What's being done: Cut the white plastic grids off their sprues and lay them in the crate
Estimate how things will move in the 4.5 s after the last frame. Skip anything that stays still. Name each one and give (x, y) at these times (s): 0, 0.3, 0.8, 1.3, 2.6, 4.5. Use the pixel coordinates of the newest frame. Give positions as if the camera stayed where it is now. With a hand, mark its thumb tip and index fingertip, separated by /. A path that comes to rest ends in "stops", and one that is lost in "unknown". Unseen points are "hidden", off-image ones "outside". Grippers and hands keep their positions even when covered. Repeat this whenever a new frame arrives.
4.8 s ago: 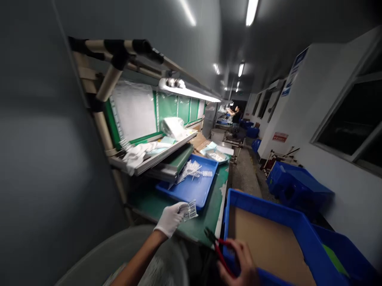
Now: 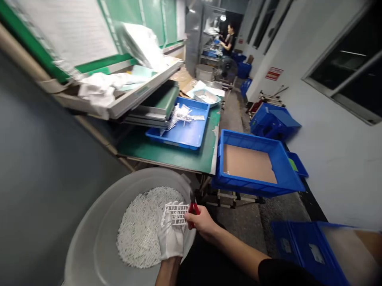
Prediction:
red-handled cutters: (193, 208) (246, 155) (226, 166) (228, 168) (198, 157) (212, 169)
white plastic grid: (176, 214) (235, 158) (222, 173) (224, 175) hidden (226, 165)
white plastic grid: hidden hidden hidden hidden (197, 137) (203, 162)
left hand: (170, 210)/(170, 205) (191, 185)/(191, 184) (190, 168)/(187, 173) (195, 157)/(193, 161) (188, 154)/(188, 161) (197, 175)/(193, 175)
right hand: (183, 212)/(187, 217) (238, 157)/(239, 159) (227, 168)/(228, 169) (229, 169)/(232, 171) (199, 159)/(199, 148) (209, 170)/(208, 174)

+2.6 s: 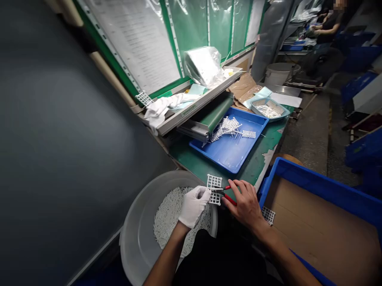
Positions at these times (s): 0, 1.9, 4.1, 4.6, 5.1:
red-handled cutters: (224, 193) (240, 212) hidden hidden (221, 204)
white plastic grid: (214, 190) (221, 213) hidden hidden (273, 207)
white plastic grid: hidden hidden (219, 124) (230, 159) (205, 190)
left hand: (210, 189)/(208, 196) (217, 215)/(215, 207) (220, 127)/(221, 127) (230, 158)/(232, 157) (203, 185)/(212, 186)
right hand: (224, 197)/(229, 182) (234, 214)/(235, 215) unknown

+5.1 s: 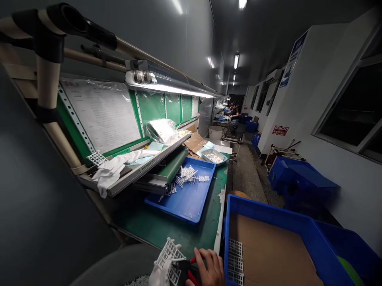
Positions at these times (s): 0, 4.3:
left hand: (167, 251)/(178, 249) (200, 199)/(198, 186)

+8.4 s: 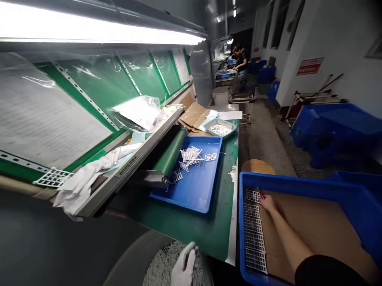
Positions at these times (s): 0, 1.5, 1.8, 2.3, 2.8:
red-handled cutters: (261, 195) outside outside outside outside
white plastic grid: hidden (174, 285) outside outside outside
right hand: (256, 195)/(259, 196) outside outside outside outside

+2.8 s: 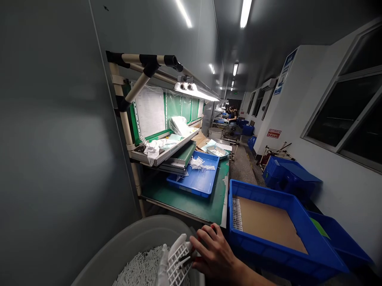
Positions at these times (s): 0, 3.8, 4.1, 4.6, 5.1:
red-handled cutters: (191, 255) (262, 216) (257, 230) (267, 230) (247, 207)
white plastic grid: (178, 263) (259, 219) (255, 233) (253, 231) hidden
white plastic grid: hidden hidden hidden (205, 160) (215, 167)
right hand: (190, 269)/(191, 239) (260, 220)/(263, 223) (259, 236)/(264, 241) (268, 234)/(269, 236) (245, 207)/(244, 205)

